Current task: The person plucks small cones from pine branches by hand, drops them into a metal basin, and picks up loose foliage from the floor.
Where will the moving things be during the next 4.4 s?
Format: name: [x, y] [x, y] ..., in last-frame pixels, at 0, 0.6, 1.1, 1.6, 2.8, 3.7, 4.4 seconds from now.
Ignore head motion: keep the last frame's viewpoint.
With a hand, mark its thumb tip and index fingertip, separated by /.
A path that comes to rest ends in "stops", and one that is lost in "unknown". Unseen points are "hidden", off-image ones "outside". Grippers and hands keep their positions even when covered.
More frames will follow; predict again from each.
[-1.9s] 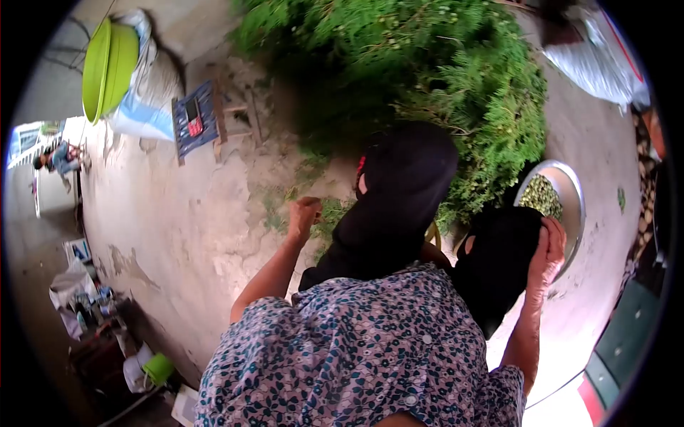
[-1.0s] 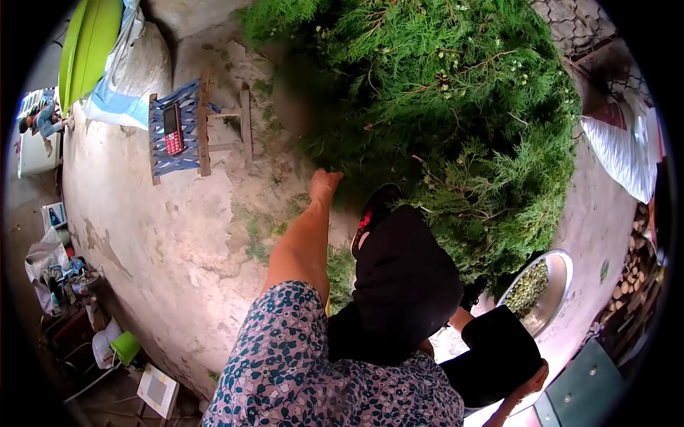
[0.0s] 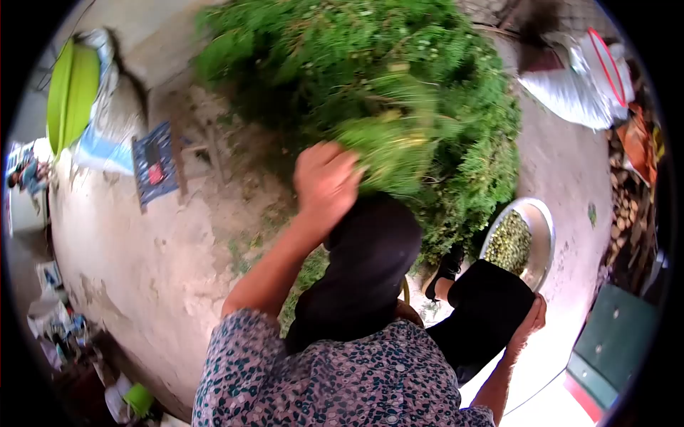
yellowish-green conifer branch: [393, 137] [357, 108] stops
brown-stemmed conifer branch with pale cones: hidden hidden [312, 156] [316, 169] [416, 89] [409, 130] [409, 130]
left hand: [361, 170]/[355, 161] [328, 192]/[325, 188] [299, 170]/[297, 153] [296, 191]/[292, 185] [393, 130]/[383, 129] [289, 205]/[291, 202] [295, 205]/[296, 201]
right hand: [541, 301]/[537, 293] [541, 304]/[542, 297] [541, 304]/[543, 299] [544, 300]/[541, 298] [544, 316]/[539, 308] [537, 319]/[543, 313] [531, 310]/[536, 308]

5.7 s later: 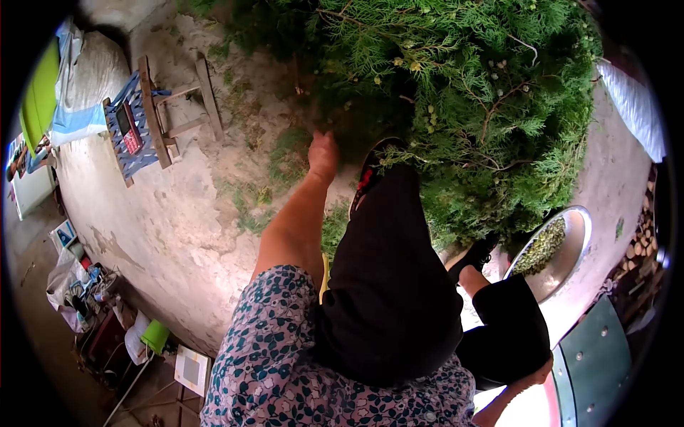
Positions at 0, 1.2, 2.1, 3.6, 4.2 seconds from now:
small flat green conifer sprig: [337, 123] [429, 195] [243, 238] [298, 152] [298, 152]
left hand: [332, 141]/[329, 135] [325, 264]/[324, 266] [230, 271]/[226, 270] [350, 144]/[346, 137] [358, 127]/[357, 120]
right hand: [539, 351]/[543, 353] [548, 313]/[555, 298] [465, 349]/[472, 343] [403, 386]/[399, 387] [428, 381]/[415, 379]

